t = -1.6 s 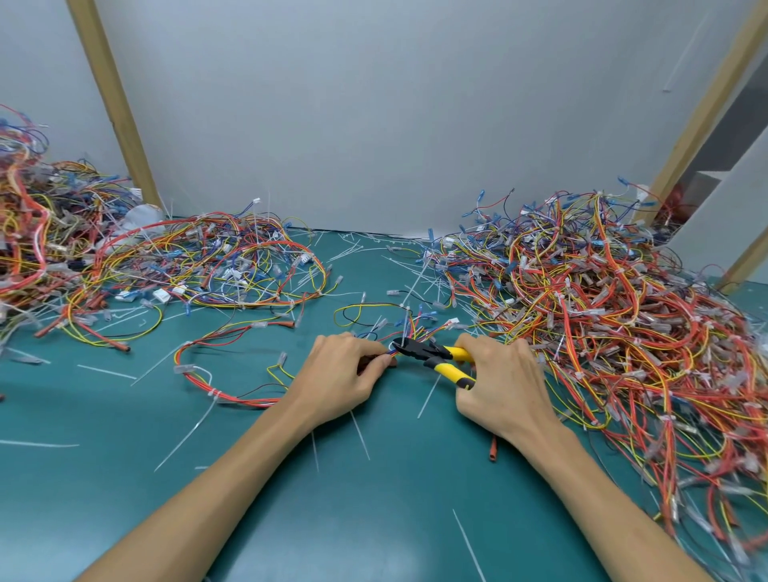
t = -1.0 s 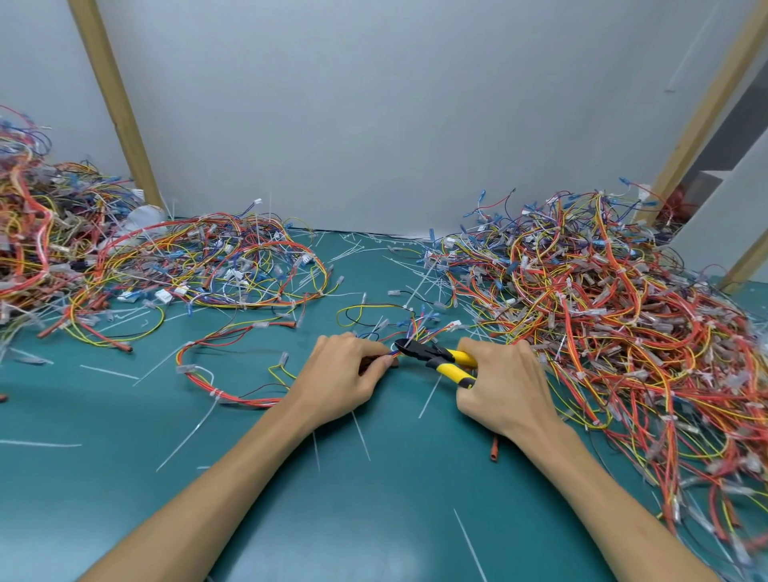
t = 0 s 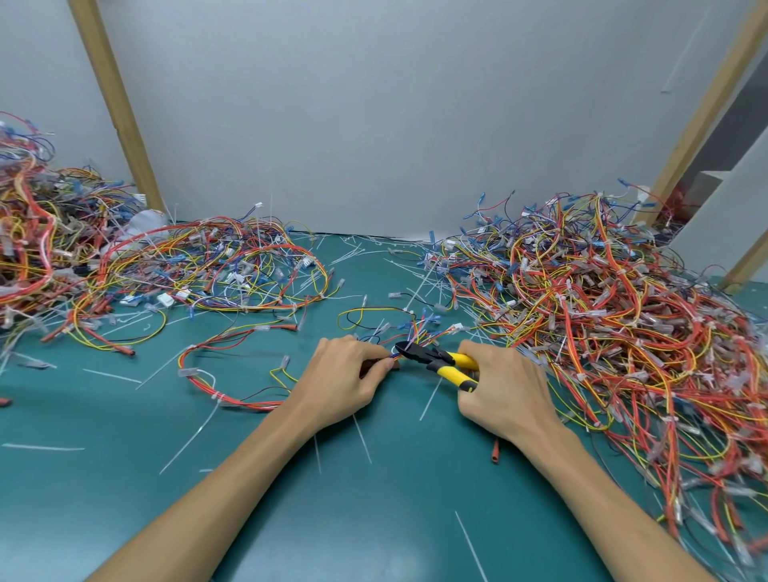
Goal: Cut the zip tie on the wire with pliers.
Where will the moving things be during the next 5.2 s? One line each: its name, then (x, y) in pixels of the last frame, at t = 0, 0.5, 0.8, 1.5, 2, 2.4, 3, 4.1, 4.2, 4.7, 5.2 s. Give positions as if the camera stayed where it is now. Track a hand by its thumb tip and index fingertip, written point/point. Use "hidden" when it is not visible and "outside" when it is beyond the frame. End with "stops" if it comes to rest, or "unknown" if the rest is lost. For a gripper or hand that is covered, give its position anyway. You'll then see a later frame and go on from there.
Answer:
right hand: (470, 387)/(474, 376) (466, 388)/(472, 375) (468, 388)/(475, 376) (464, 384)/(472, 374) (467, 381)/(465, 364) (470, 382)/(477, 368) (471, 383)/(479, 371) (469, 383)/(467, 365) (467, 382)/(461, 358) (467, 382)/(467, 366) (456, 376)/(457, 357)

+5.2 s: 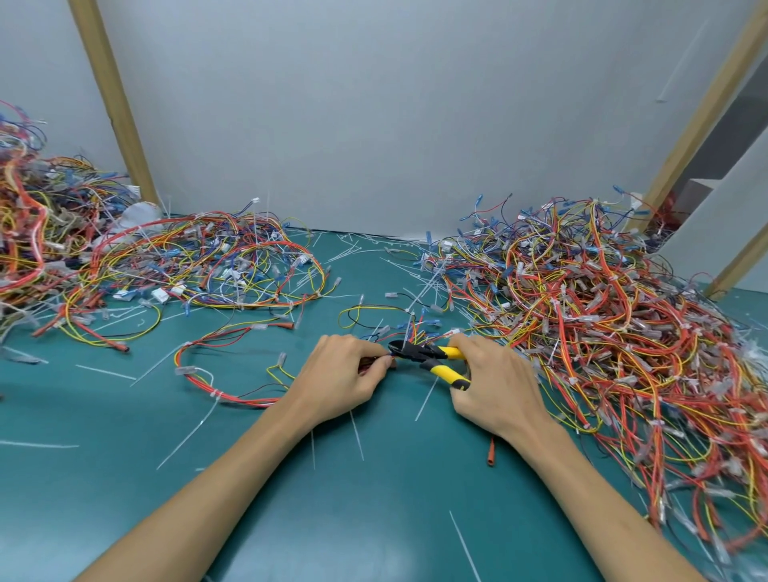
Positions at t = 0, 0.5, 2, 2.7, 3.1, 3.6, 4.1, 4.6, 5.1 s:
yellow-handled cutting pliers: (436, 359) (434, 357) (465, 330) (487, 314) (452, 337) (438, 347) (435, 343) (446, 341) (472, 334)
red and multicolored wire harness with zip ties: (296, 391) (297, 392) (298, 388) (309, 396) (319, 400) (337, 399) (354, 399) (352, 394) (349, 391)
left hand: (390, 352)/(390, 366) (389, 352)/(384, 368) (386, 358)/(389, 342) (322, 356)/(326, 366) (367, 365)/(363, 363) (405, 367)/(382, 356) (379, 350)/(375, 344) (386, 351)/(380, 343) (373, 340)/(371, 332)
right hand: (451, 378)/(452, 359) (443, 379)/(446, 345) (472, 365)/(485, 323) (470, 324)/(479, 341) (442, 349)/(424, 353) (425, 368)/(396, 358) (423, 361)/(401, 349) (435, 362)/(407, 353) (484, 309)/(434, 341)

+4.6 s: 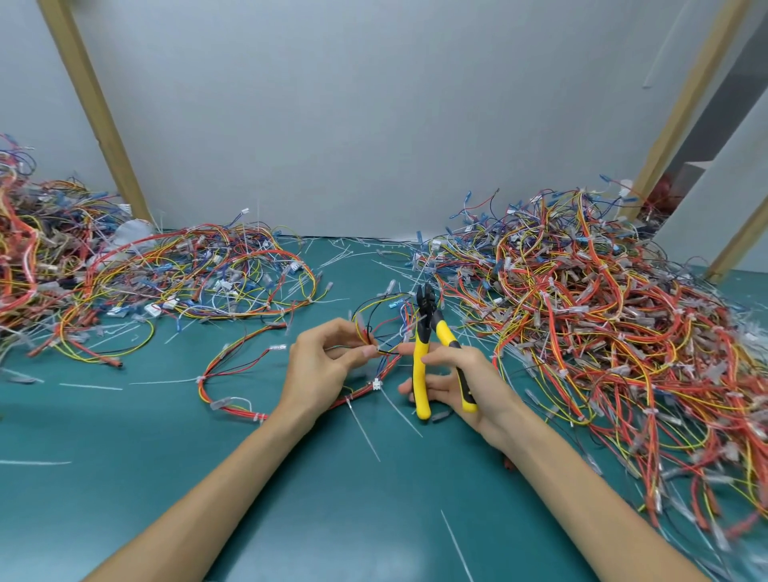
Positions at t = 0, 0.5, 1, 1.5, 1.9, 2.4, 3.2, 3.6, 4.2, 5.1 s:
yellow-handled cutting pliers: (432, 340) (457, 331) (424, 351) (441, 331) (417, 357) (414, 359) (416, 364) (422, 376) (411, 367) (413, 363)
left hand: (374, 352)/(368, 344) (361, 343)/(358, 334) (356, 341)/(352, 331) (357, 339)/(351, 330) (359, 341)/(353, 331) (367, 348)/(359, 339) (371, 352)/(357, 346) (376, 348)/(372, 337) (368, 344)/(366, 336) (368, 338)/(374, 345)
right hand: (421, 361)/(395, 354) (468, 305)/(421, 340) (428, 323)/(412, 372) (420, 348)/(439, 362) (423, 387)/(422, 351) (415, 384)/(420, 358) (412, 382)/(439, 387) (407, 382)/(426, 409) (399, 368)/(431, 399) (401, 362)/(426, 397)

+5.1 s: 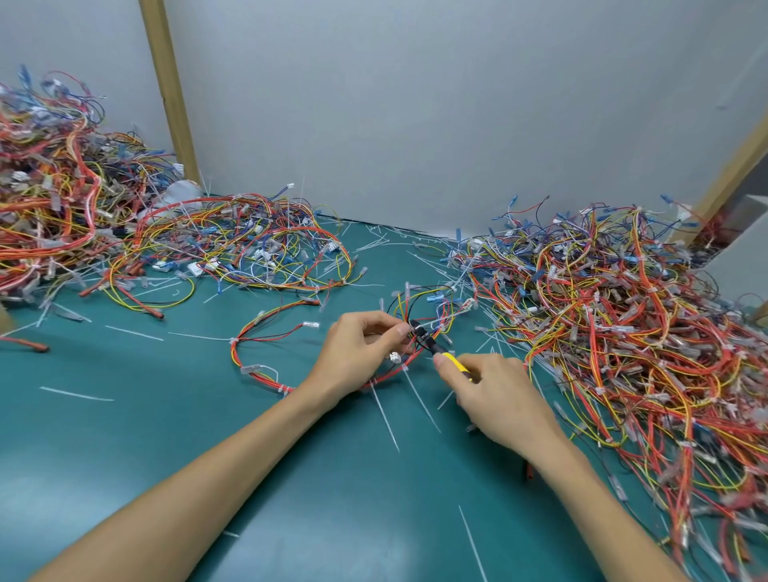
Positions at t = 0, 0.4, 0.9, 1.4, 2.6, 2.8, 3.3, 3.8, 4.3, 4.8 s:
left hand: (404, 327)/(409, 334) (393, 326)/(401, 341) (391, 328)/(397, 341) (397, 326)/(399, 332) stops
right hand: (437, 355)/(455, 394) (428, 367)/(452, 362) (430, 363)/(446, 362) (437, 352)/(459, 376) (431, 357)/(462, 379) (434, 355)/(465, 379) (438, 357)/(448, 362) (437, 362)/(448, 356) (430, 360)/(445, 364) (431, 361)/(455, 373)

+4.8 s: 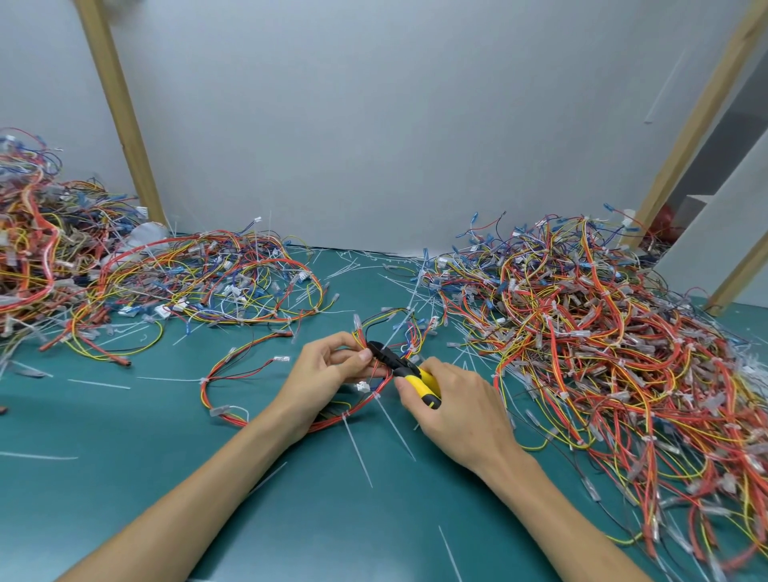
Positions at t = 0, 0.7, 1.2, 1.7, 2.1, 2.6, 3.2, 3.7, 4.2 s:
yellow-handled cutting pliers: (410, 374) (415, 375) (415, 376) (418, 379) (423, 386) (424, 389) (415, 382) (416, 373) (446, 345)
left hand: (370, 354)/(369, 356) (371, 352)/(368, 357) (370, 353)/(367, 359) (370, 355)/(368, 359) (373, 352)/(376, 357) (374, 353)/(375, 358) (369, 352)/(368, 356) (369, 351)/(368, 356) (349, 352)/(362, 353)
right hand: (400, 383)/(426, 392) (404, 381)/(437, 395) (405, 381)/(438, 396) (407, 381)/(445, 400) (412, 373)/(433, 420) (408, 372)/(434, 422) (405, 374)/(441, 414) (407, 367)/(434, 411) (433, 352)/(443, 344)

